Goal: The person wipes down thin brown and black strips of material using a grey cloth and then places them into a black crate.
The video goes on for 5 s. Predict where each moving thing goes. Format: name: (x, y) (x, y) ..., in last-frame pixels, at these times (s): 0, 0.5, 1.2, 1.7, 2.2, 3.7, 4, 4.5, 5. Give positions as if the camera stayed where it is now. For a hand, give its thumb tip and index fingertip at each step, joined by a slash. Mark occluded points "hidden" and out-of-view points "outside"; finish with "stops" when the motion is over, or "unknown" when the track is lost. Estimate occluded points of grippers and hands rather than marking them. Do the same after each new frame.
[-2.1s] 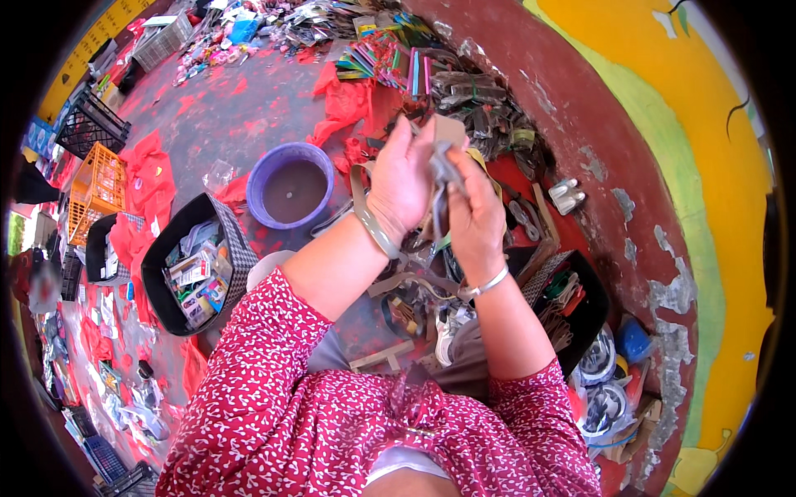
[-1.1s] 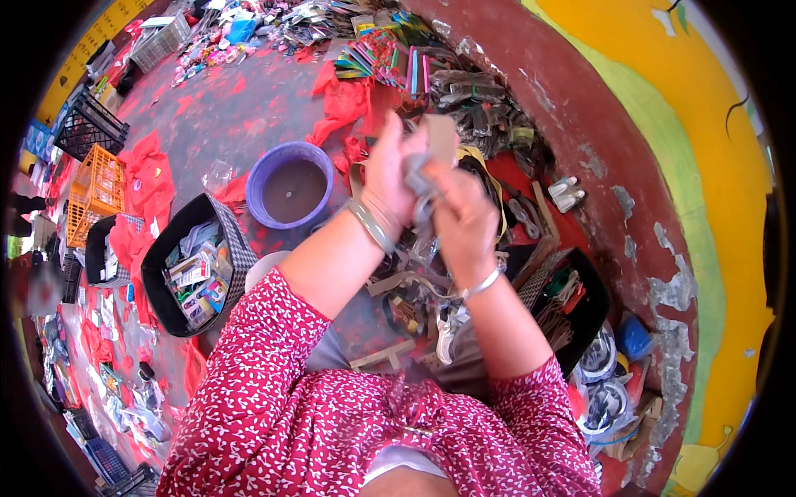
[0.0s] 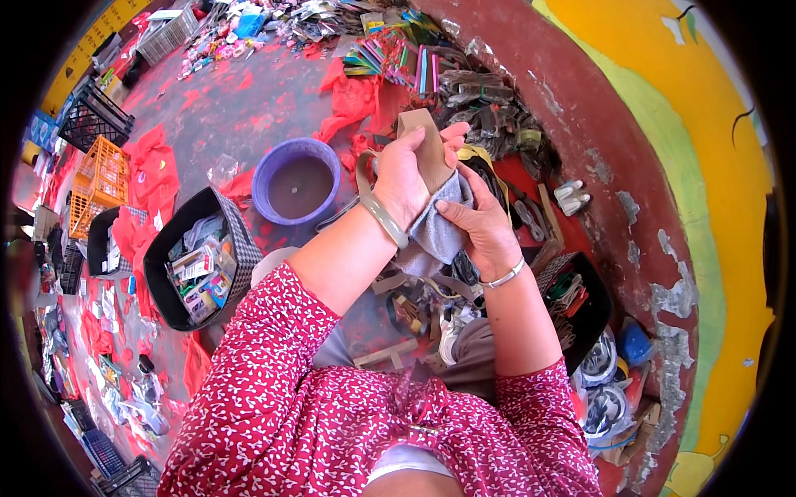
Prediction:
grey cloth: (438, 226) (508, 222) (555, 205) (539, 204) (550, 192) (477, 162) (487, 235) (464, 270) (464, 270)
tan webbing belt: (427, 149) (473, 154) (450, 211) (370, 189) (451, 208) (371, 194) (419, 132) (433, 127) (411, 137)
left hand: (419, 127)/(450, 123) (449, 150)/(454, 153) (466, 190)/(481, 185) (452, 187)/(465, 176) (465, 188)/(471, 187) (453, 143)/(482, 146) (401, 94)/(417, 86) (412, 89)/(438, 84) (397, 81)/(437, 77)
right hand: (443, 200)/(446, 165) (511, 178)/(497, 177) (579, 185)/(562, 174) (567, 185)/(553, 170) (574, 180)/(572, 173) (474, 180)/(478, 160) (484, 207)/(482, 195) (436, 212)/(445, 173) (400, 217)/(409, 173)

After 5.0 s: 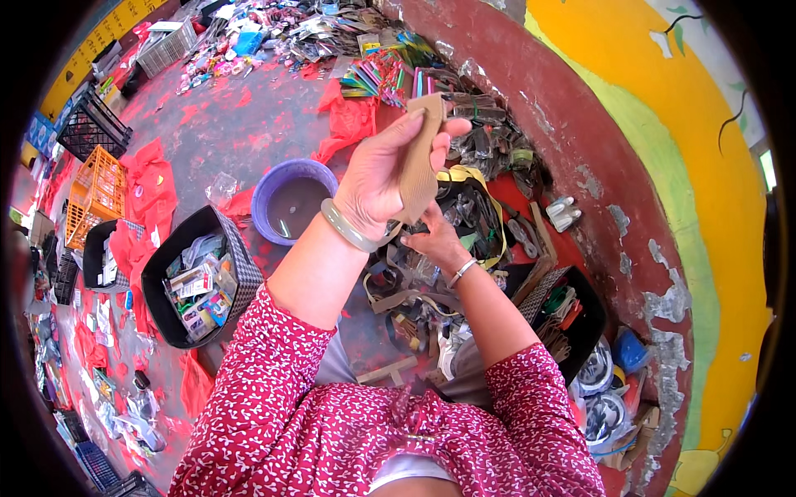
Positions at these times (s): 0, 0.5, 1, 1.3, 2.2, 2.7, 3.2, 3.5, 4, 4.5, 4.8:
tan webbing belt: (420, 164) (380, 168) (462, 197) (470, 205) (478, 208) (468, 219) (474, 197) (467, 209) (454, 186) (437, 164) (440, 165)
left hand: (409, 111)/(445, 107) (328, 84)/(355, 68) (465, 153)/(476, 144) (480, 174)/(490, 165) (479, 197)/(489, 186) (490, 198)/(500, 186) (480, 197)/(479, 174) (478, 198)/(472, 170) (466, 156)/(471, 156) (428, 126)/(437, 126) (439, 126)/(447, 125)
right hand: (403, 238)/(411, 196) (437, 234)/(431, 238) (489, 183)/(471, 183) (489, 187)/(474, 181) (517, 186)/(508, 182) (498, 194)/(487, 185) (494, 192)/(484, 178) (496, 191)/(490, 176) (482, 188)/(485, 174) (449, 204)/(450, 205) (444, 203)/(457, 187)

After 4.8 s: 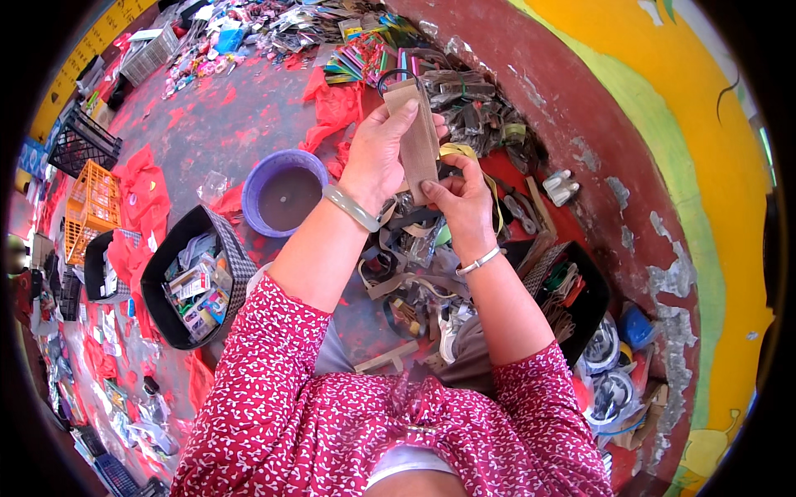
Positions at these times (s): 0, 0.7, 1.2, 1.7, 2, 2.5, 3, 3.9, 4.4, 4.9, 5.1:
tan webbing belt: (417, 142) (363, 123) (361, 130) (435, 174) (438, 180) (437, 186) (443, 183) (449, 184) (448, 192) (445, 188) (444, 187)
left hand: (411, 101)/(420, 100) (340, 48)/(380, 55) (353, 73)/(389, 81) (445, 130)/(457, 133) (456, 143)/(464, 152) (460, 157)/(466, 163) (462, 153)/(472, 144) (461, 158)/(472, 150) (465, 170)/(473, 161) stops
right hand: (425, 181)/(438, 163) (407, 206)/(398, 204) (464, 168)/(461, 168) (479, 156)/(466, 152) (499, 151)/(484, 152) (509, 144)/(487, 145) (488, 157)/(479, 149) (489, 164)/(485, 148) (496, 157)/(480, 154) (492, 157)/(474, 150) (488, 157)/(471, 147)

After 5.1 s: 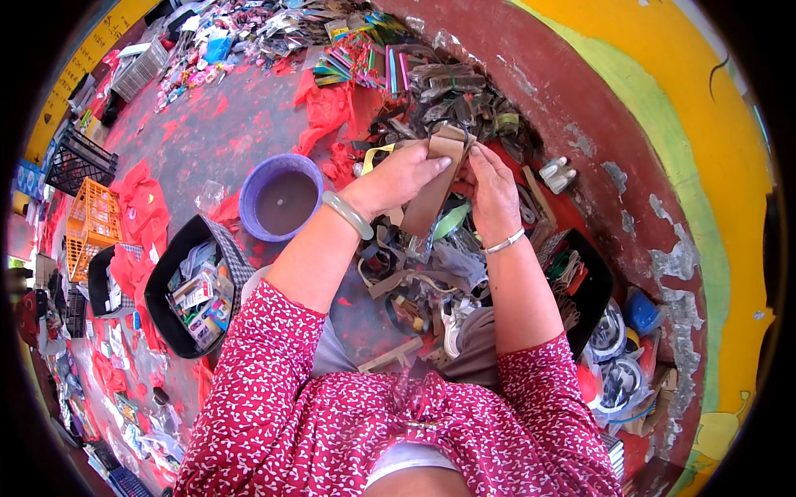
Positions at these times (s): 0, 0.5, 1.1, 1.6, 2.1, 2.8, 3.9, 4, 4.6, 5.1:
tan webbing belt: (435, 181) (417, 151) (317, 112) (402, 152) (402, 167) (421, 168) (443, 181) (442, 179) (427, 153) (404, 133)
left hand: (453, 163)/(464, 150) (408, 105)/(434, 105) (278, 73)/(322, 71) (395, 109)/(418, 114) (413, 125)/(434, 133) (423, 132)/(440, 131) (450, 151)/(460, 139) (451, 149)/(459, 136) (407, 118)/(436, 122) (378, 102)/(402, 92)
right hand: (478, 149)/(461, 139) (465, 165)/(460, 135) (425, 202)/(422, 205) (466, 163)/(459, 159) (509, 150)/(499, 152) (479, 154)/(471, 150) (473, 151)/(463, 142) (474, 152)/(462, 143) (489, 144)/(466, 139) (457, 162)/(435, 149)

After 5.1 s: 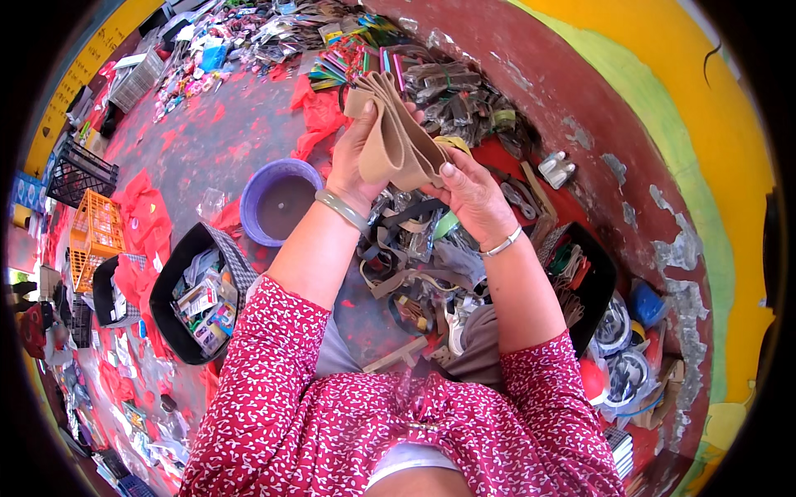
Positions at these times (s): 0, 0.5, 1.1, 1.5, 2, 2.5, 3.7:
tan webbing belt: (396, 134) (441, 154) (427, 156) (470, 179) (604, 280) (579, 317) (577, 316)
left hand: (368, 105)/(392, 94) (433, 137)/(440, 123) (418, 130)/(425, 119) (454, 160)/(459, 124) (519, 244)/(514, 223) (474, 257)/(473, 255) (466, 280)/(466, 278)
right hand: (449, 160)/(428, 148) (439, 172)/(430, 152) (431, 171)/(423, 161) (459, 192)/(457, 175) (591, 297)/(594, 288) (544, 345)/(543, 343) (542, 344)/(539, 342)

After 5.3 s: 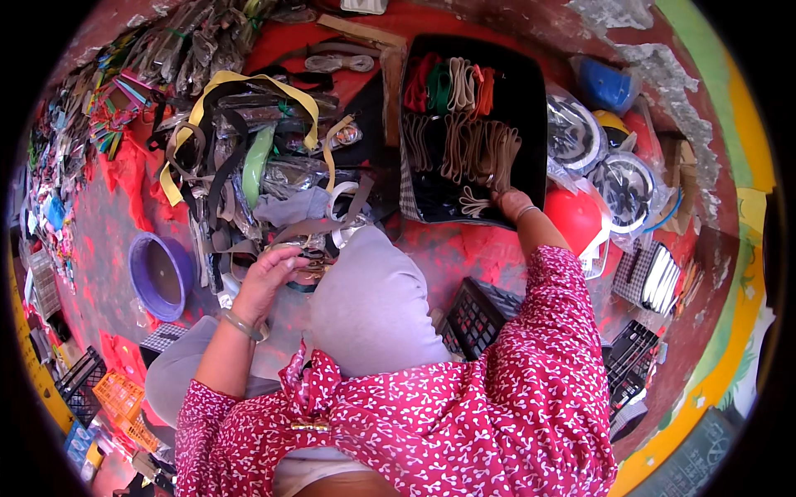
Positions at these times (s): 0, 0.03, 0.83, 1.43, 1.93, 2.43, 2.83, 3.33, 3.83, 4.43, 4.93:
grey cloth: (294, 207) (294, 207) (294, 207) (294, 207) (294, 207) (294, 207) (294, 207) (294, 207) (294, 207) (288, 206) (77, 311)
black belt with metal rings: (230, 162) (230, 162) (230, 162) (230, 162) (230, 162) (229, 206) (188, 201) (107, 250) (91, 263) (96, 283) (102, 281)
left hand: (290, 262)/(298, 251) (291, 261)/(298, 252) (287, 266)/(295, 257) (237, 266)/(256, 264) (63, 325)/(62, 310) (76, 326)/(73, 310) (73, 312)/(72, 298) (69, 291)/(81, 263) (54, 305)/(48, 274) (54, 313)/(52, 294) (57, 309)/(55, 287)
right hand: (498, 200)/(498, 196) (499, 200)/(499, 196) (460, 194)/(468, 190) (481, 183)/(481, 182) (222, 160)/(225, 152) (229, 207)/(221, 196) (164, 213)/(165, 210) (91, 309)/(83, 306) (128, 216)/(117, 211) (302, 193)/(306, 181) (93, 255)/(90, 256)

